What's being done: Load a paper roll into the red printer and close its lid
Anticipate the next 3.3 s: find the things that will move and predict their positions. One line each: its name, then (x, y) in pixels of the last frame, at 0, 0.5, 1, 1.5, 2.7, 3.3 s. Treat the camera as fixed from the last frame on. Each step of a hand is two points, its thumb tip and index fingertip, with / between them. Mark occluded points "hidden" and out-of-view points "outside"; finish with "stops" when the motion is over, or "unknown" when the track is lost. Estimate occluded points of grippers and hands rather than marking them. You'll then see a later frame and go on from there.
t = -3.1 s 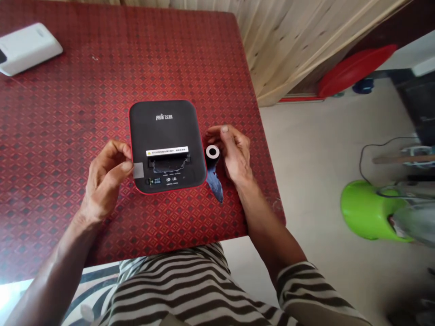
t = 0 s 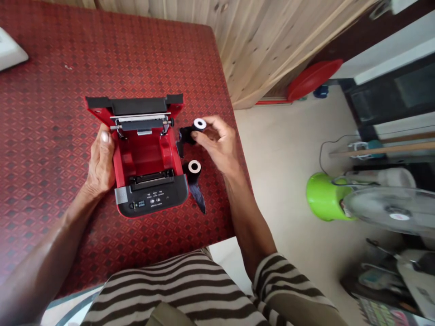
black paper roll with white end: (194, 170) (194, 170) (194, 169) (163, 175) (142, 165) (148, 159)
black paper roll with white end: (196, 129) (191, 137) stops
right hand: (191, 134)/(196, 127) (194, 149)/(198, 131) (193, 174)/(187, 162) (169, 178)/(154, 167) (141, 157)/(143, 166) (165, 186)/(134, 184)

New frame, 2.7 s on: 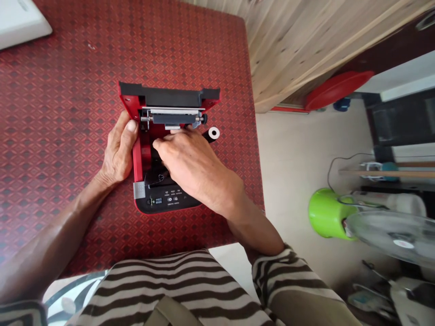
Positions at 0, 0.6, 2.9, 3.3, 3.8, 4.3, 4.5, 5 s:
red and black printer with hinged lid: (167, 152) (169, 151) (170, 154) (169, 159) stops
left hand: (136, 124)/(146, 131) (143, 198)/(139, 158) (131, 81)/(142, 71) (147, 185)/(173, 162) (158, 198)/(177, 180) unknown
right hand: (159, 150)/(159, 159) (186, 184)/(155, 178) (183, 213)/(186, 192) (181, 216)/(185, 193) (186, 214)/(190, 192) (230, 176)/(223, 176) (222, 166)/(216, 181) (211, 164)/(216, 181)

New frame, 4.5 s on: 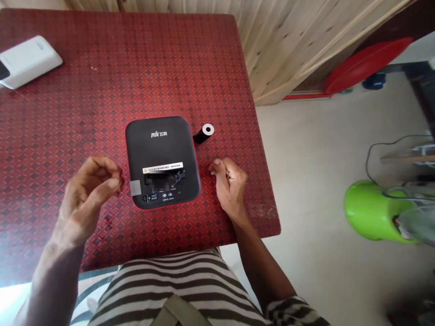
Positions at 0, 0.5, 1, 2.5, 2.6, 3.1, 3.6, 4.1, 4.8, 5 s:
red and black printer with hinged lid: (162, 161) (162, 161) (162, 161) (158, 152) stops
black paper roll with white end: (160, 154) (160, 154) (160, 154) (160, 154) (158, 155) (155, 157) (225, 154) (202, 162) stops
black paper roll with white end: (205, 133) (205, 133) (205, 133) (205, 133) (205, 133) (205, 133) (205, 133) (205, 133) (208, 130) (240, 126)
left hand: (116, 175)/(116, 170) (132, 186)/(129, 177) (135, 184)/(130, 177) (120, 165)/(122, 170) (119, 155)/(119, 163) (132, 154)/(127, 161) stops
right hand: (217, 161)/(213, 176) (207, 160)/(214, 177) (207, 160)/(214, 177) (176, 163)/(173, 167) (161, 157)/(160, 161) (157, 156)/(155, 155) (216, 168)/(221, 146) (203, 169)/(198, 158) (203, 139)/(205, 128) (228, 143)/(222, 119)

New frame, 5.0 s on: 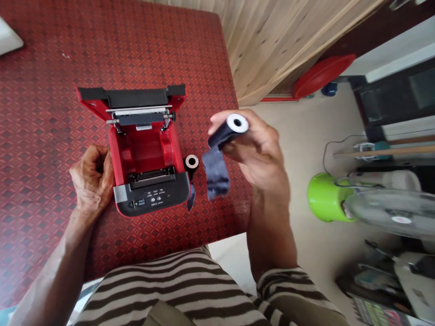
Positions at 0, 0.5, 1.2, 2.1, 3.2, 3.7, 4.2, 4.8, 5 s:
black paper roll with white end: (229, 129) (138, 163) (140, 158) (147, 157) stops
left hand: (114, 156)/(112, 162) (113, 157)/(112, 163) (114, 155)/(114, 162) (99, 174)/(103, 159) (147, 214)/(153, 190) (147, 217)/(155, 189) (111, 149)/(73, 70) (143, 212)/(146, 176) (145, 213)/(146, 176)
right hand: (217, 146)/(210, 121) (152, 164)/(144, 162) (151, 154)/(147, 161) (168, 189)/(152, 187) (173, 201)/(166, 193) (162, 210)/(158, 189) (159, 216)/(158, 189) (161, 216)/(161, 190) (163, 216)/(162, 191)

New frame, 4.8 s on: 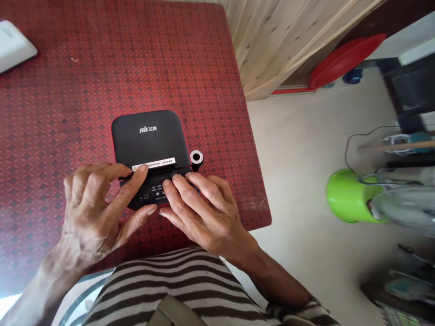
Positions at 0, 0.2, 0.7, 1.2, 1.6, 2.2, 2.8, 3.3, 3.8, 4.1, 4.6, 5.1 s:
red and black printer with hinged lid: (151, 158) (151, 158) (152, 159) (152, 159) (152, 159) (152, 159) (146, 148) stops
black paper roll with white end: (151, 153) (151, 153) (151, 153) (151, 153) (151, 153) (151, 153) (151, 153) (144, 152) (142, 155) (144, 158) (227, 100) (192, 132)
right hand: (166, 210)/(164, 184) (167, 210)/(165, 185) (214, 161)/(209, 151) (205, 141)/(204, 148) (204, 141)/(203, 148) (204, 142)/(204, 148) (209, 142)/(205, 146) (150, 147)/(146, 151) (144, 147)/(141, 150) (148, 158)/(140, 153) (217, 108)/(224, 100) (188, 139)/(190, 128)

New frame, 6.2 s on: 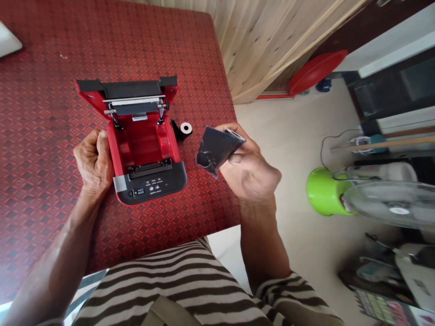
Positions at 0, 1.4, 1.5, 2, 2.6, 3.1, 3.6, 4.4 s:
black paper roll with white end: (228, 141) (152, 152) (145, 159) (137, 152) (137, 149) (144, 149) (144, 149) hidden
left hand: (105, 131)/(104, 157) (134, 216)/(116, 191) (142, 217)/(119, 186) (149, 205)/(147, 179) (156, 206)/(145, 179) (156, 213)/(150, 175) unknown
right hand: (226, 154)/(211, 139) (149, 166)/(142, 147) (148, 166)/(136, 153) (140, 151)/(137, 155) (141, 145)/(137, 151) (158, 180)/(146, 177) (169, 176)/(157, 179) (170, 177)/(162, 176)

